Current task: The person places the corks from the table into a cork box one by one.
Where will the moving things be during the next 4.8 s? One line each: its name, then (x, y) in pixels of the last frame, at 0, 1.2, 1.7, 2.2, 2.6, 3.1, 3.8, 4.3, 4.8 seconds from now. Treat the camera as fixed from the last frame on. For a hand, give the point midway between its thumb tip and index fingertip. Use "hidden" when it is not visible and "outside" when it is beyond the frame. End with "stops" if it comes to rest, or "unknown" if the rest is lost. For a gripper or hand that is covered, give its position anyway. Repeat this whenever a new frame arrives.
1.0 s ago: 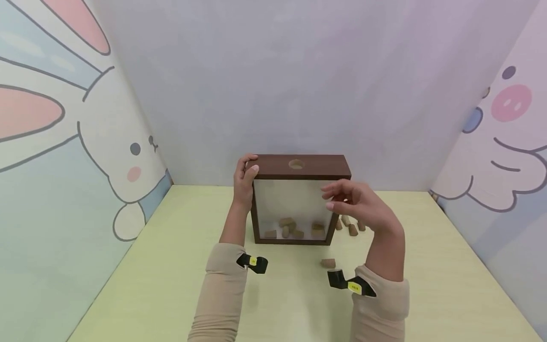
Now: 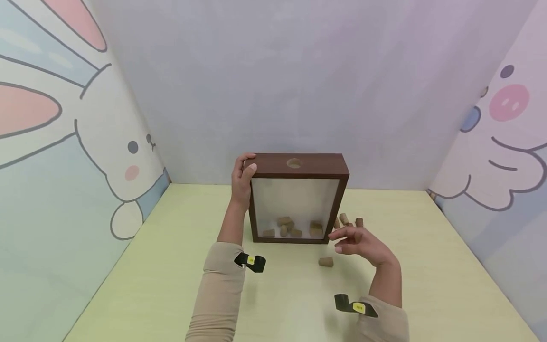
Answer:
light tan cork: (326, 262) (325, 262) (327, 252) (329, 237) (331, 223) (334, 209) (334, 182) (331, 163) (312, 151)
right hand: (337, 246) (329, 266) (329, 256) (330, 242) (333, 227) (336, 211) (337, 187) (336, 166) (316, 153)

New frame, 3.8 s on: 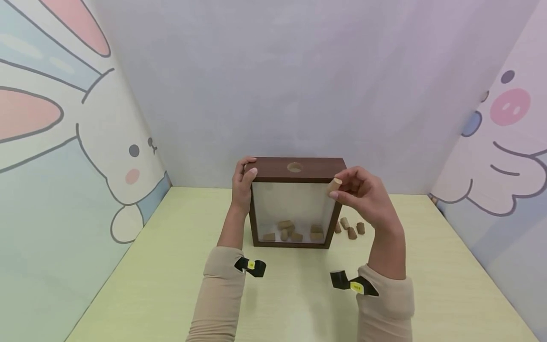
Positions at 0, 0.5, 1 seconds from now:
light tan cork: (334, 186) (331, 168) (312, 155)
right hand: (338, 191) (336, 170) (316, 157)

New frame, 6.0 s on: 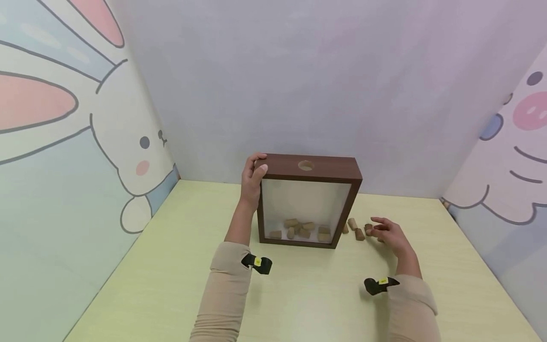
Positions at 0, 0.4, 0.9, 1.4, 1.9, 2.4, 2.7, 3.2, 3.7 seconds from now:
brown cork: (368, 229) (369, 229) (375, 223) (388, 214) (389, 218) (384, 215) (377, 210) (361, 201) (353, 192)
right hand: (375, 226) (372, 231) (379, 223) (390, 215) (390, 220) (385, 220) (378, 215) (362, 203) (354, 195)

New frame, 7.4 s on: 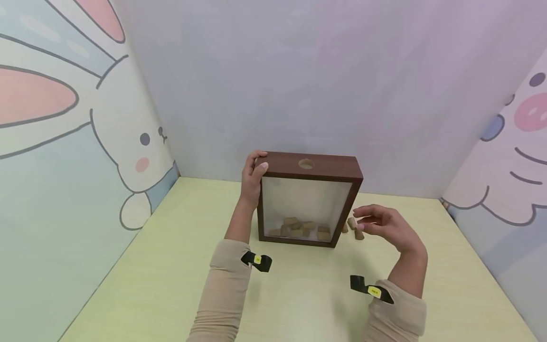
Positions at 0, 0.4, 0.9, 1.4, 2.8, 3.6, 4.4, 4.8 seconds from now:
brown cork: (359, 234) (359, 234) (359, 234) (359, 234) (369, 232) (370, 223) (366, 207) (364, 186)
right hand: (361, 222) (366, 224) (368, 225) (364, 231) (372, 233) (374, 228) (370, 213) (369, 192)

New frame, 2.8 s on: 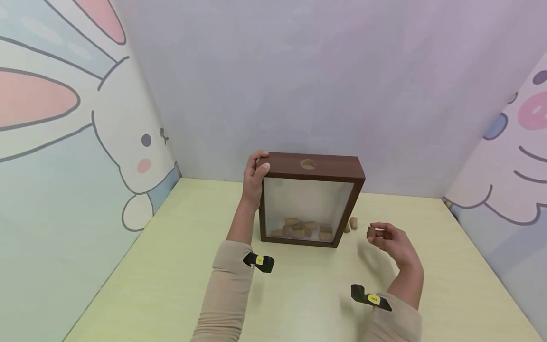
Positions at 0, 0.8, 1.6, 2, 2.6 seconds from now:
brown cork: (371, 232) (373, 224) (368, 208) (367, 187) (358, 166)
right hand: (374, 233) (377, 229) (372, 213) (372, 192) (361, 170)

